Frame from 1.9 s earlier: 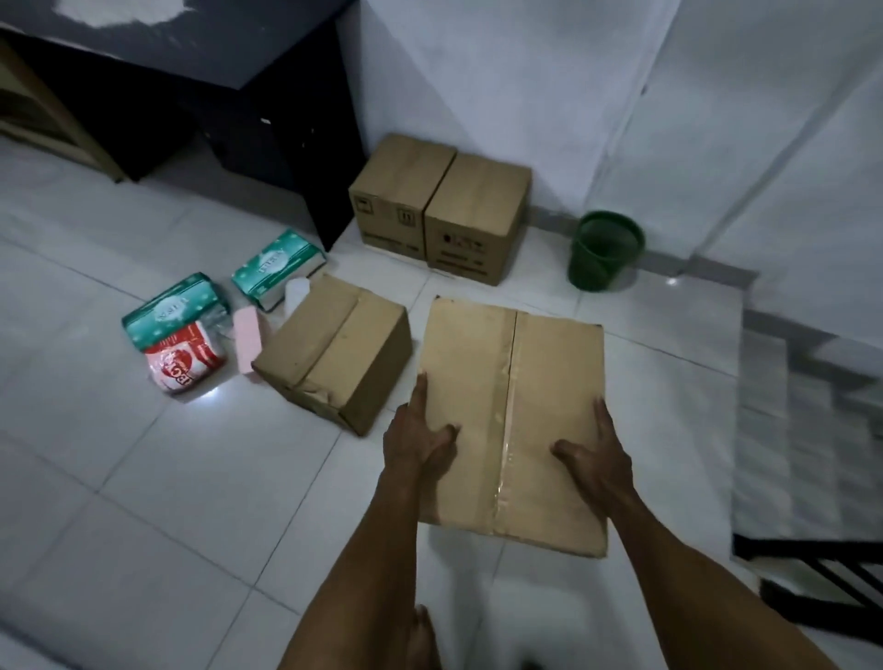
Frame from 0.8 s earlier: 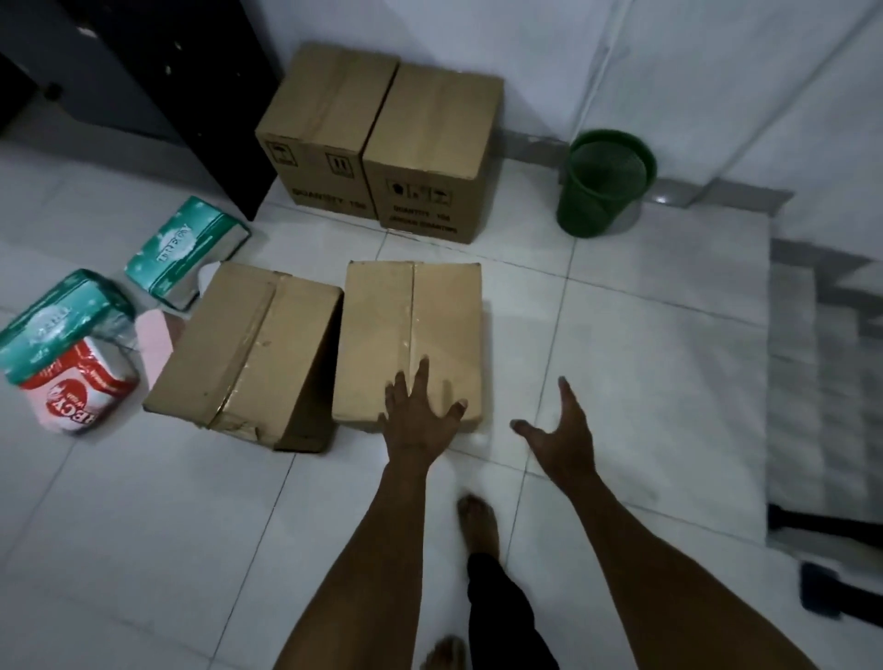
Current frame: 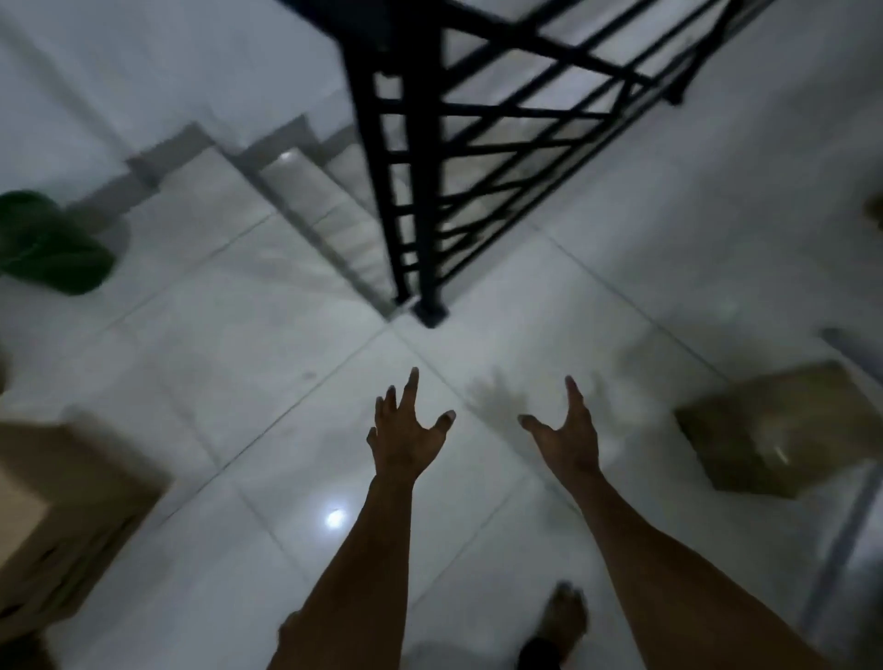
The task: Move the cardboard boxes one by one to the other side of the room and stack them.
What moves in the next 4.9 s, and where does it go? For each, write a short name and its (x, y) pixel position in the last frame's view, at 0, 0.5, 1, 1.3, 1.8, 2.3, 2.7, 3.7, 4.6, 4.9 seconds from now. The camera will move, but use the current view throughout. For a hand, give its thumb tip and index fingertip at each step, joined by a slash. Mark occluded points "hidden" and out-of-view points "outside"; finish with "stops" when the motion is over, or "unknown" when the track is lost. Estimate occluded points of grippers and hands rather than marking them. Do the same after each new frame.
cardboard box with smooth clear-taped top: hidden outside outside outside outside outside outside outside (669, 308) (580, 364)
left hand: (454, 411)/(412, 368) (848, 400)/(815, 347) outside outside outside outside outside outside (681, 254)/(637, 217) (550, 359)/(496, 328)
right hand: (520, 418)/(568, 380) outside outside outside outside outside outside outside (765, 275)/(800, 260) (635, 357)/(668, 310)

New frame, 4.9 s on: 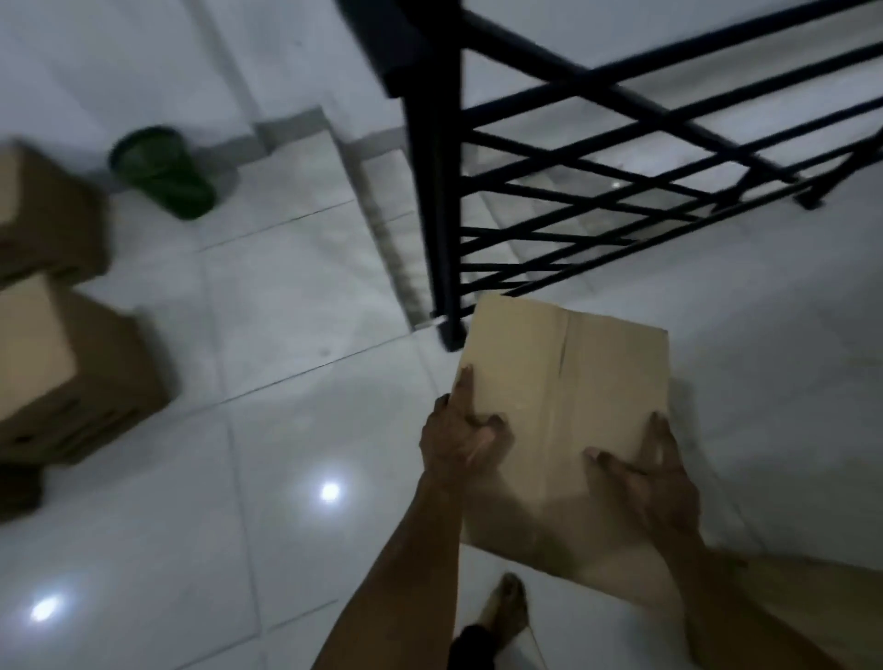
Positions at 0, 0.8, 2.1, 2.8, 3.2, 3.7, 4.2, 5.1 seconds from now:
cardboard box with smooth clear-taped top: (566, 442) (31, 534) outside stops
small worn heavily taped cardboard box: (814, 608) (814, 608) (814, 608) (814, 608) (814, 608) (814, 608) (814, 608) (736, 579)
left hand: (490, 418)/(455, 366) outside outside outside (362, 479)/(334, 416) (691, 554)/(677, 484) (827, 620)/(829, 559) (753, 564)/(749, 496)
right hand: (580, 453)/(649, 420) outside outside outside/(52, 438) (423, 520)/(500, 500) (741, 615)/(808, 654) outside (787, 601)/(871, 613)

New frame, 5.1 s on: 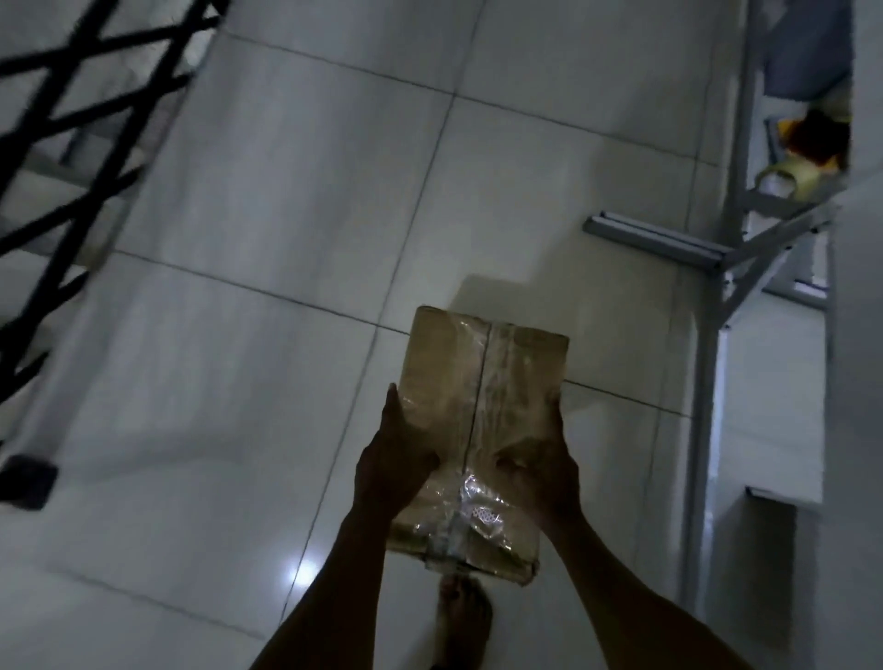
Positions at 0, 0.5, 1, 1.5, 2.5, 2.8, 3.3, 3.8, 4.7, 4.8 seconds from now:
small worn heavily taped cardboard box: (476, 442) (111, 647) outside outside outside outside outside hidden hidden hidden
left hand: (444, 451)/(387, 382) outside unknown
right hand: (492, 458)/(554, 389) outside outside unknown

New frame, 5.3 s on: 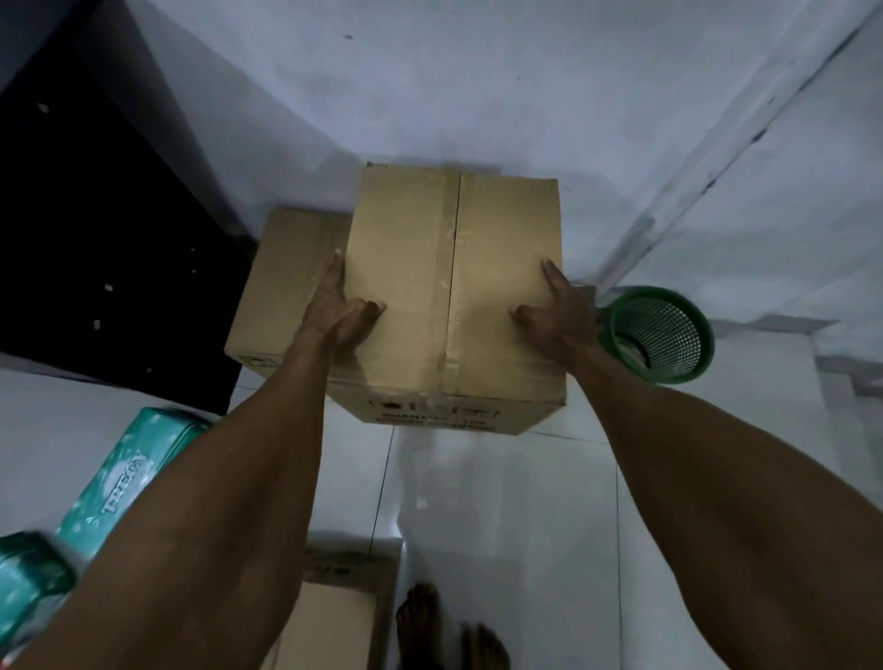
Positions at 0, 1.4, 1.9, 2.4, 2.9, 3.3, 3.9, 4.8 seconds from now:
cardboard box with shiny taped seam: (453, 290) (452, 260) (460, 233) (459, 237) (458, 234) (456, 237) (462, 230) (478, 234)
left hand: (385, 298)/(337, 252) (356, 359)/(356, 321) (364, 319)/(362, 287) (363, 323)/(371, 288) (354, 316)/(363, 280) (356, 317)/(362, 281) (360, 311)/(363, 280) (335, 394)/(333, 336)
right hand: (511, 306)/(548, 262) (524, 368)/(526, 319) (538, 330)/(536, 285) (540, 338)/(541, 292) (530, 334)/(532, 290) (529, 332)/(531, 291) (538, 331)/(540, 293) (501, 376)/(536, 329)

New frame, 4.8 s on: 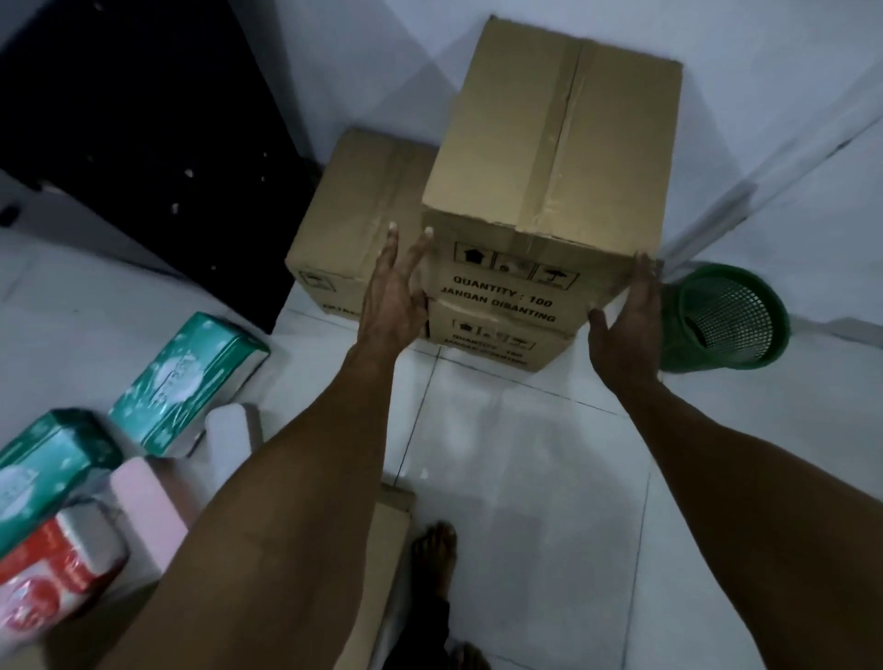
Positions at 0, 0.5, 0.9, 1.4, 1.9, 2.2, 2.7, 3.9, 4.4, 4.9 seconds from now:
cardboard box with torn edge: (384, 566) (384, 566) (333, 556) (371, 521) (339, 485) (297, 356) (326, 212) (329, 154) (345, 117) (336, 99)
left hand: (410, 303)/(419, 241) (237, 590)/(209, 547) (226, 632)/(198, 593) (295, 605)/(245, 558) (240, 564)/(187, 502) (148, 401)/(83, 322) (212, 197)/(180, 129) (224, 225)/(226, 161) (253, 180)/(256, 115) (259, 174)/(262, 108)
right hand: (588, 308)/(638, 262) (386, 550)/(430, 493) (370, 615)/(391, 555) (382, 554)/(405, 486) (375, 511)/(394, 450) (337, 370)/(368, 301) (352, 203)/(395, 151) (321, 251)/(348, 175) (356, 208)/(375, 133) (365, 201)/(380, 124)

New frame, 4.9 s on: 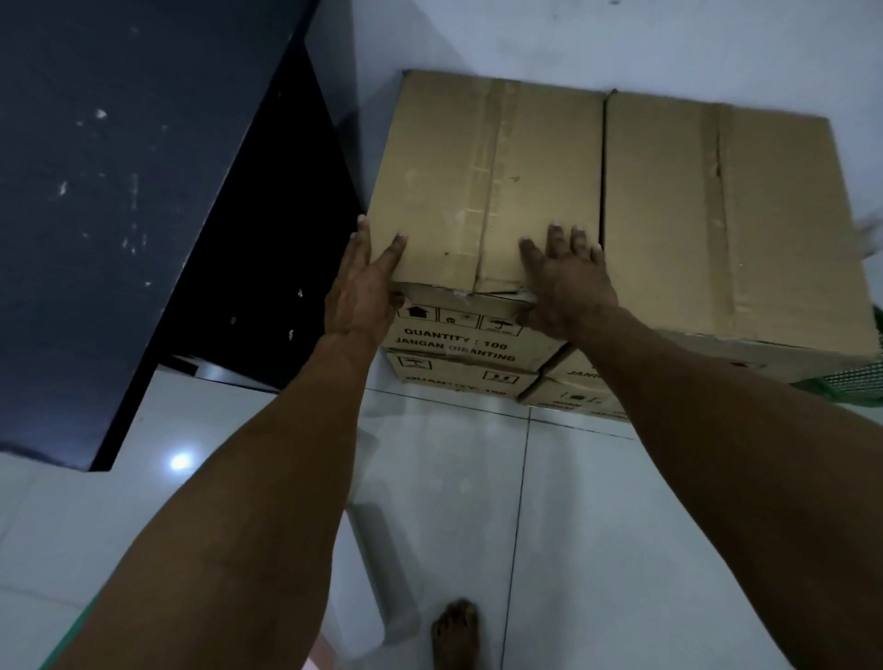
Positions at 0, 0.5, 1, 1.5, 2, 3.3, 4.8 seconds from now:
cardboard box with torn edge: (486, 214) (481, 256) (461, 488) hidden hidden hidden hidden
cardboard box with smooth clear-taped top: outside outside outside outside outside outside (507, 146)
left hand: (391, 296)/(395, 229) (396, 415)/(373, 340) outside outside outside outside outside
right hand: (519, 315)/(529, 231) (505, 370)/(510, 284) outside/(449, 626) outside outside outside outside

